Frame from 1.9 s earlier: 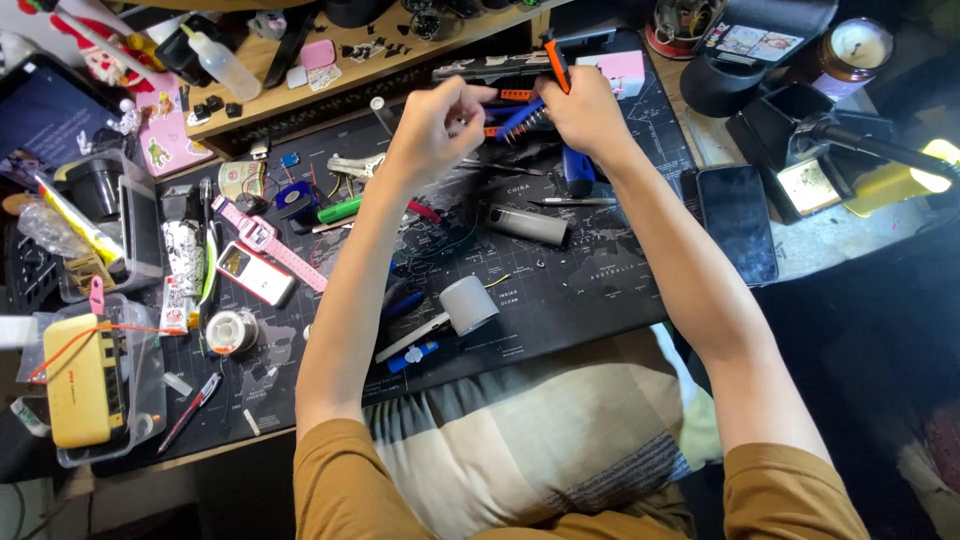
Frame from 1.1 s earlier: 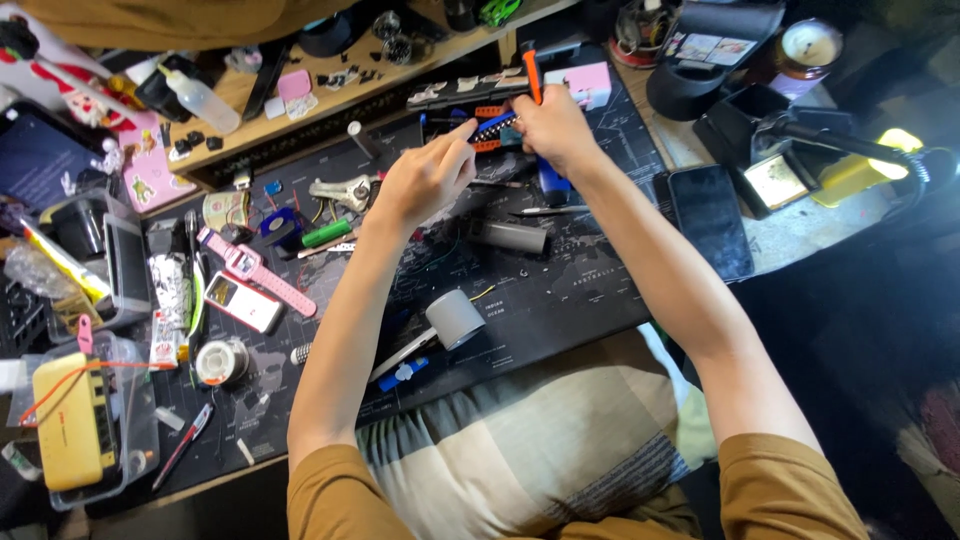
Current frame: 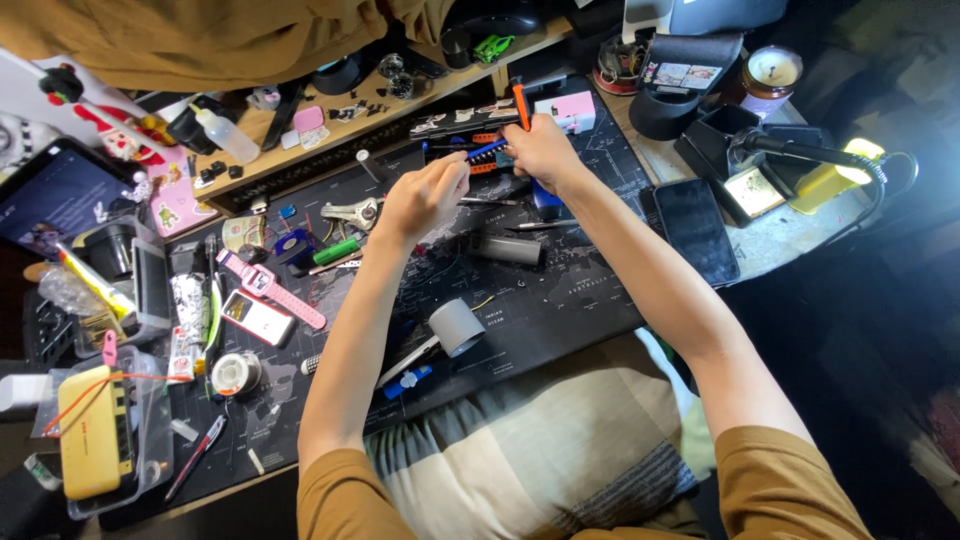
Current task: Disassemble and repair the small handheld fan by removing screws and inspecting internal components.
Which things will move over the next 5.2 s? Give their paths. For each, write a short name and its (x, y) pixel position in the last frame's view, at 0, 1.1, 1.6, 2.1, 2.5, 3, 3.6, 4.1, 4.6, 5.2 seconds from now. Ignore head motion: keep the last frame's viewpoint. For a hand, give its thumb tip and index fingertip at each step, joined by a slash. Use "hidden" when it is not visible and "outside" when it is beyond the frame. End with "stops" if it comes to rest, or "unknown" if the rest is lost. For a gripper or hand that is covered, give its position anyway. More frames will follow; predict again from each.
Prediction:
orange and black screwdriver: (522, 106) (526, 102) (521, 107) (522, 108) (518, 111) (501, 109) (495, 115) (483, 127) (477, 136) (472, 156)
blue screwdriver bit holder: (486, 150) (479, 139) (474, 146) (479, 147) (471, 154) (455, 144) (454, 147) (458, 146) (455, 152) (446, 170)
black tool case with cat stickers: (468, 138) (468, 138) (468, 138) (468, 138) (468, 138) (468, 138) (468, 138) (468, 138) (468, 138) (453, 151)
left hand: (464, 172)/(462, 177) (452, 148)/(454, 144) (233, 104)/(212, 126) (258, 152)/(279, 142) (407, 147)/(397, 127) (444, 146)/(450, 146) (445, 148)/(450, 146) (453, 146)/(453, 152) (434, 146)/(441, 147) (288, 291)/(289, 293)
right hand: (509, 133)/(503, 138) (503, 122)/(497, 127) (496, 124)/(501, 128) (499, 127)/(494, 137) (483, 134)/(491, 137) (467, 119)/(473, 143) (458, 145)/(464, 146) (462, 148)/(467, 149) (461, 150)/(464, 148) (464, 165)/(483, 147)

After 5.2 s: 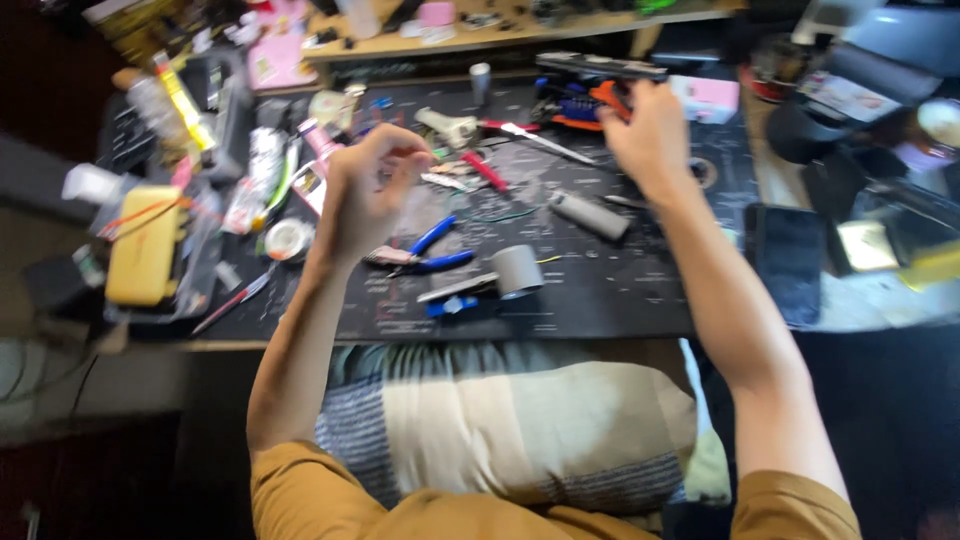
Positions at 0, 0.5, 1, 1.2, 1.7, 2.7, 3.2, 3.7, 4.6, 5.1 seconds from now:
orange and black screwdriver: (612, 102) (556, 212) (540, 324) (533, 326) (386, 257) (384, 214) (386, 223) (412, 242) (465, 282) (468, 282)
gray and black rectangular device: hidden hidden hidden hidden hidden (707, 44) (721, 42) (635, 166) (560, 297) (560, 299)
pink and white box: (705, 99) (705, 99) (705, 99) (705, 99) (705, 99) (705, 99) (741, 101) stops
left hand: (427, 155)/(426, 158) (378, 332)/(386, 327) (463, 315)/(461, 313) (460, 324)/(457, 321) (311, 268)/(318, 258) (317, 224)/(319, 220) (315, 232)/(321, 231) (395, 241)/(416, 248) (549, 331)/(545, 326) (550, 332)/(542, 325)
right hand: (601, 109)/(627, 97) (529, 215)/(523, 237) (520, 329)/(496, 315) (504, 336)/(488, 318) (686, 60)/(685, 49) (718, 45)/(728, 25) (722, 72)/(720, 10) (658, 194)/(649, 110) (603, 314)/(550, 248) (604, 315)/(548, 250)

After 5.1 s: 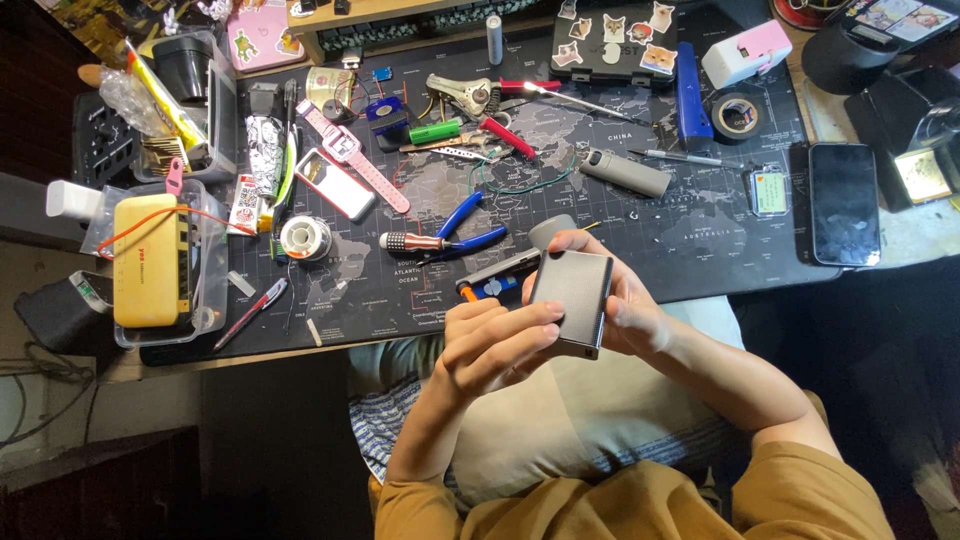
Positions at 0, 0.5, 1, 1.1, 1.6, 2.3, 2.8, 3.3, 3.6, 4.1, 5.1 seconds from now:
orange and black screwdriver: (470, 295) (490, 301) hidden hidden hidden hidden hidden hidden hidden hidden hidden
gray and black rectangular device: (570, 301) (596, 270) (576, 277) (571, 280) (564, 277) (552, 274) (552, 265) (549, 283) (548, 289) (549, 280) (558, 299)
left hand: (563, 337)/(555, 333) (550, 289)/(537, 264) (537, 284)/(538, 285) (534, 288)/(534, 293) (537, 285)/(542, 311) (522, 279)/(530, 308) (528, 285)/(527, 304) (567, 315)/(524, 313) (567, 319)/(525, 321) (552, 306)/(528, 307) (533, 320)/(518, 329)
right hand: (620, 315)/(549, 247) (602, 320)/(639, 224) (569, 315)/(632, 264) (566, 319)/(625, 266) (555, 318)/(611, 257) (552, 316)/(596, 250) (556, 308)/(593, 244) (546, 332)/(584, 263) (551, 324)/(580, 267) (547, 308)/(588, 263) (562, 332)/(599, 277)

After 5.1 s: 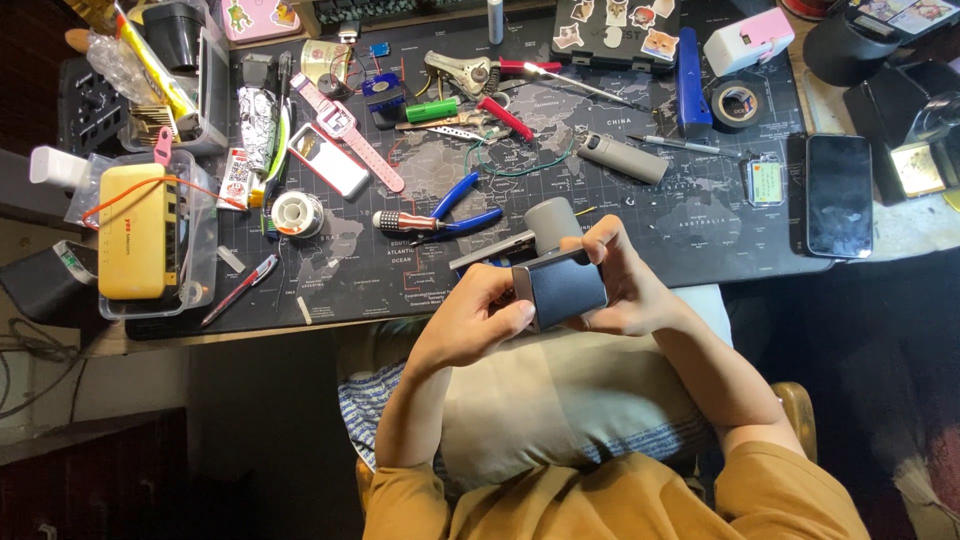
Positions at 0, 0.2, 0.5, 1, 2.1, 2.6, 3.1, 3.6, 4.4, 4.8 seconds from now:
gray and black rectangular device: (561, 289) (563, 292) (566, 292) (569, 290) (571, 291) (569, 280) (563, 269) (593, 183) outside outside
left hand: (536, 310)/(520, 319) (536, 320)/(520, 324) (536, 329)/(524, 327) (540, 331)/(531, 326) (540, 327)/(527, 323) (535, 325)/(520, 312) (543, 286)/(526, 307) (542, 258)/(519, 260) (487, 207)/(497, 216) (490, 205)/(497, 212)
right hand: (563, 324)/(603, 268) (569, 323)/(607, 271) (570, 323)/(608, 274) (573, 317)/(606, 272) (576, 307)/(598, 273) (573, 305)/(598, 261) (572, 302)/(597, 253) (613, 193)/(630, 117) outside outside

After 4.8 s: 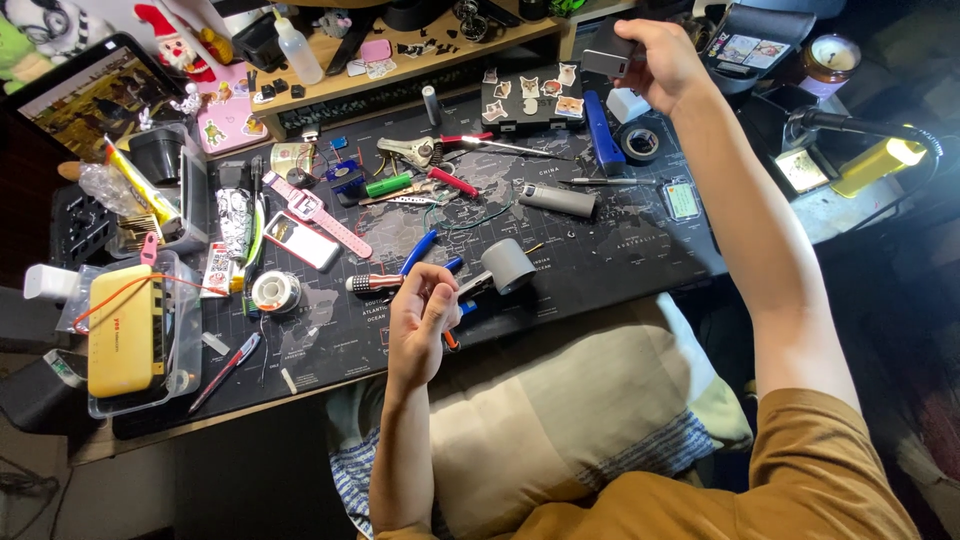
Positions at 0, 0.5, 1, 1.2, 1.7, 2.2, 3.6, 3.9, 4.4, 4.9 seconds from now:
orange and black screwdriver: (447, 334) (447, 336) (443, 333) (443, 333) (441, 333) (437, 330) hidden hidden (426, 308) (431, 315)
gray and black rectangular device: (609, 51) (600, 60) (582, 64) (580, 66) (586, 73) (585, 74) (488, 232) (489, 248) (478, 270) (477, 286)
left hand: (447, 285)/(456, 289) (443, 285)/(454, 292) (438, 281)/(449, 292) (435, 283)/(447, 294) (433, 284)/(445, 295) (429, 281)/(442, 294) (472, 275)/(445, 243) (472, 279)/(453, 250) (464, 289)/(448, 262) (475, 301)/(462, 272)
right hand: (616, 26)/(615, 33) (609, 33)/(599, 36) (586, 44)/(580, 39) (583, 47)/(579, 40) (596, 53)/(591, 43) (593, 60)/(593, 41) (494, 254)/(515, 207) (501, 267)/(520, 220) (492, 293)/(510, 244) (496, 312)/(512, 291)

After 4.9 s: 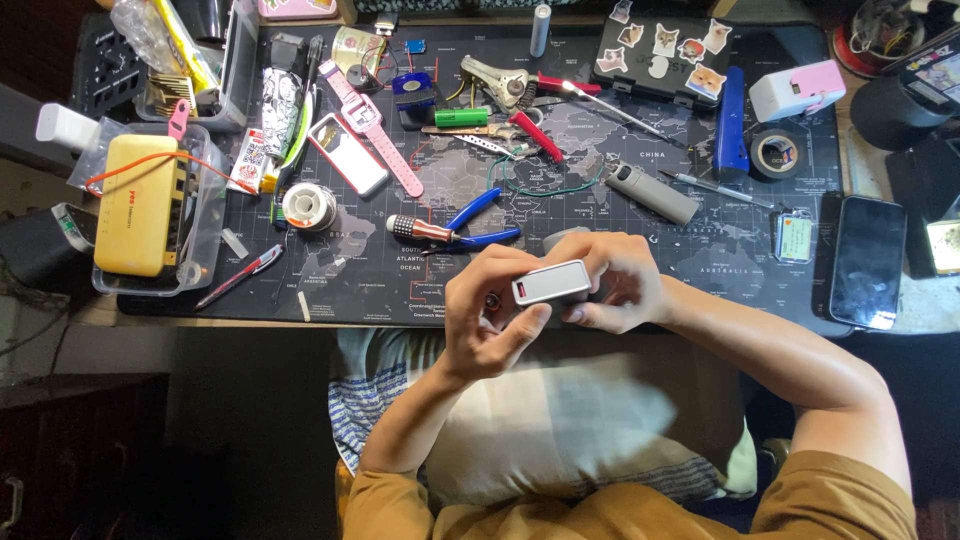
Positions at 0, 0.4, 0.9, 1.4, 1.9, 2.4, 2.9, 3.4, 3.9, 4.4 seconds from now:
orange and black screwdriver: (492, 303) hidden hidden hidden hidden (368, 260) (344, 284) (374, 274) (373, 255) (352, 230)
gray and black rectangular device: (552, 283) (561, 289) (562, 291) (563, 288) (565, 292) (588, 251) (701, 91) (638, 112) (616, 110) (578, 117)
left hand: (550, 307)/(542, 266) (557, 309)/(554, 269) (558, 308)/(555, 277) (559, 301)/(555, 278) (550, 282)/(557, 265) (440, 234)/(453, 250) (441, 258)/(437, 261) (361, 239)/(363, 250) (392, 253)/(380, 238) (334, 197)/(326, 211)
right hand: (562, 316)/(588, 299) (575, 307)/(569, 271) (574, 305)/(568, 272) (576, 300)/(573, 270) (575, 283)/(573, 262) (610, 206)/(605, 204) (754, 68)/(739, 83) (679, 79)/(680, 101) (654, 88)/(645, 86) (614, 111)/(617, 98)

